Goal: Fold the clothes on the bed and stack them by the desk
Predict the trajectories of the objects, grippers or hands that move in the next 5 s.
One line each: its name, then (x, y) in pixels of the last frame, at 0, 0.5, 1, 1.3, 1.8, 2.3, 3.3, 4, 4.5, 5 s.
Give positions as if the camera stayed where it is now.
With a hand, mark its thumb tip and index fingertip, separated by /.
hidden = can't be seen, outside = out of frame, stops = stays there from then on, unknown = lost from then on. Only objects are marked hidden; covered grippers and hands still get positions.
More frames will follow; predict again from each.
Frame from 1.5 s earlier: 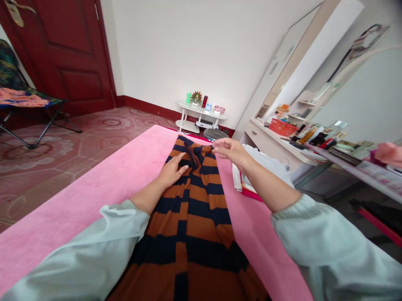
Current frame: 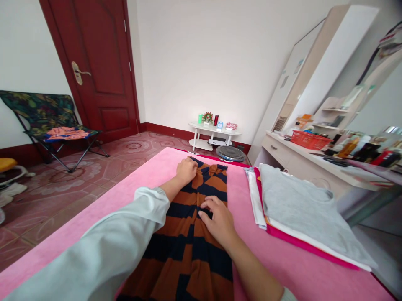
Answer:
orange and navy striped shirt: (192, 222) (202, 225) (192, 229) (190, 231) (191, 230) (188, 238) (176, 292) outside (200, 205) (199, 204)
left hand: (195, 167)/(199, 167) (207, 173)/(206, 168) (195, 175)/(195, 165) (198, 177)/(194, 171) (196, 178)/(195, 171) (193, 179)/(199, 171) (156, 266)/(160, 260) outside (183, 185)/(179, 178) (174, 224)/(177, 213)
right hand: (202, 212)/(202, 208) (204, 211)/(203, 208) (204, 211)/(202, 208) (204, 211)/(202, 208) (204, 211)/(203, 209) (204, 210)/(201, 202) outside/(206, 299) unknown

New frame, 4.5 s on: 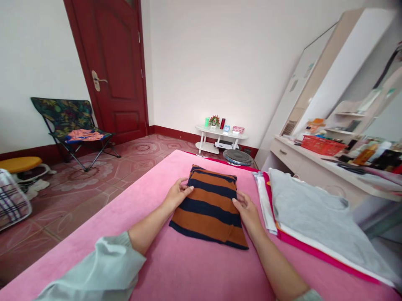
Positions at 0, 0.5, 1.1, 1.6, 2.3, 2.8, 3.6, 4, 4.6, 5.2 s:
orange and navy striped shirt: (210, 207) (211, 206) (211, 209) (208, 287) (204, 262) (206, 260) (207, 263) (208, 262) (207, 265) (212, 269)
left hand: (195, 187)/(189, 180) (188, 223)/(191, 214) (173, 223)/(178, 227) outside (190, 201)/(192, 199) (193, 187)/(192, 190) (197, 207)/(186, 207) (195, 197)/(197, 186) (217, 218)/(214, 200) (218, 234)/(245, 236)
right hand: (234, 199)/(235, 192) (237, 238)/(239, 233) (261, 252)/(258, 258) unknown

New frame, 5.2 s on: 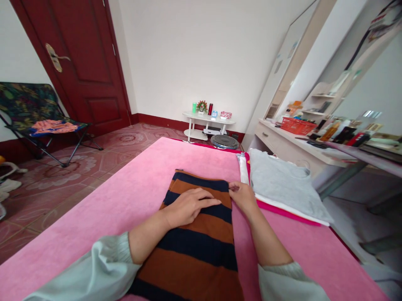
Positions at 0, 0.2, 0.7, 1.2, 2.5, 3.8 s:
orange and navy striped shirt: (196, 234) (195, 234) (195, 235) (193, 233) (190, 235) (186, 236)
left hand: (201, 206)/(223, 204) (202, 206)/(224, 203) (202, 208)/(219, 207) (201, 206)/(215, 200) (195, 192)/(196, 179) (147, 249)/(141, 248)
right hand: (229, 190)/(227, 189) (218, 189)/(217, 188) (230, 180)/(233, 182) (219, 183)/(216, 181) (200, 195)/(199, 181) unknown

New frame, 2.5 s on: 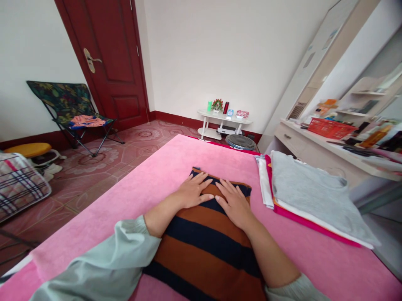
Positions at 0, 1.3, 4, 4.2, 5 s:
orange and navy striped shirt: (207, 234) (203, 243) (243, 205) (343, 170) (323, 193)
left hand: (213, 192)/(214, 178) (169, 242)/(164, 240) (200, 168)/(203, 166) (204, 185)/(207, 180) (204, 181)/(207, 179)

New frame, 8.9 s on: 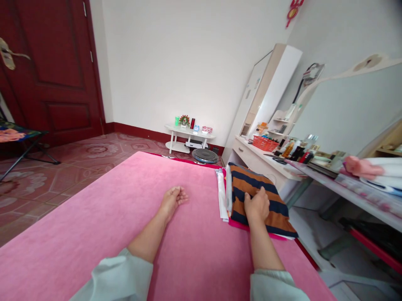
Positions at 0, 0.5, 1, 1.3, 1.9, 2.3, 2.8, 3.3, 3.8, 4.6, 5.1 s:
orange and navy striped shirt: (258, 201) (255, 198) (205, 197) (201, 201) (183, 191) (181, 209) (179, 210) (173, 185) (174, 204) (218, 195) (198, 197)
left hand: (181, 188)/(183, 190) (186, 187)/(186, 191) (166, 175)/(169, 178) (176, 186)/(177, 187) (130, 156)/(134, 164) (135, 152)/(132, 149) (168, 198)/(165, 196) (135, 157)/(131, 159) (174, 165)/(169, 168) (202, 223)/(208, 179) (170, 163)/(176, 158)
right hand: (250, 193)/(262, 188) (259, 182)/(260, 189) (188, 209)/(186, 212) (207, 201)/(208, 184) (230, 178)/(227, 181) (218, 183)/(216, 178) (212, 201)/(210, 198) (252, 176)/(259, 179) (186, 211)/(189, 208) (253, 170)/(252, 162) (245, 172)/(247, 166)

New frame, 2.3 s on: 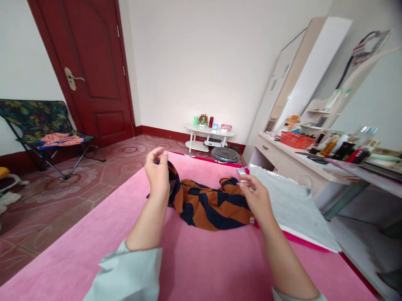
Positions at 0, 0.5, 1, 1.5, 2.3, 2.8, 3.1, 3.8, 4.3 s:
orange and navy striped shirt: (207, 205) (204, 206) (198, 182) (201, 199) (245, 194) (225, 195) (178, 149) (170, 169) (170, 167)
light gray T-shirt: (292, 207) (292, 207) (292, 207) (292, 207) (292, 207) (292, 207) (292, 207) (290, 205) (290, 184)
left hand: (165, 152)/(162, 149) (193, 194)/(191, 192) (165, 155)/(162, 158) (200, 163)/(194, 166) (229, 221)/(232, 178) (197, 162)/(202, 157) (175, 123)/(177, 116) (157, 185)/(151, 177) (170, 182)/(166, 171)
right hand: (242, 183)/(240, 177) (236, 200)/(235, 197) (284, 176)/(293, 180) (212, 208)/(214, 205) (287, 170)/(285, 161) (275, 171)/(277, 165) (232, 186)/(237, 181) (272, 195)/(279, 193) (248, 184)/(248, 186)

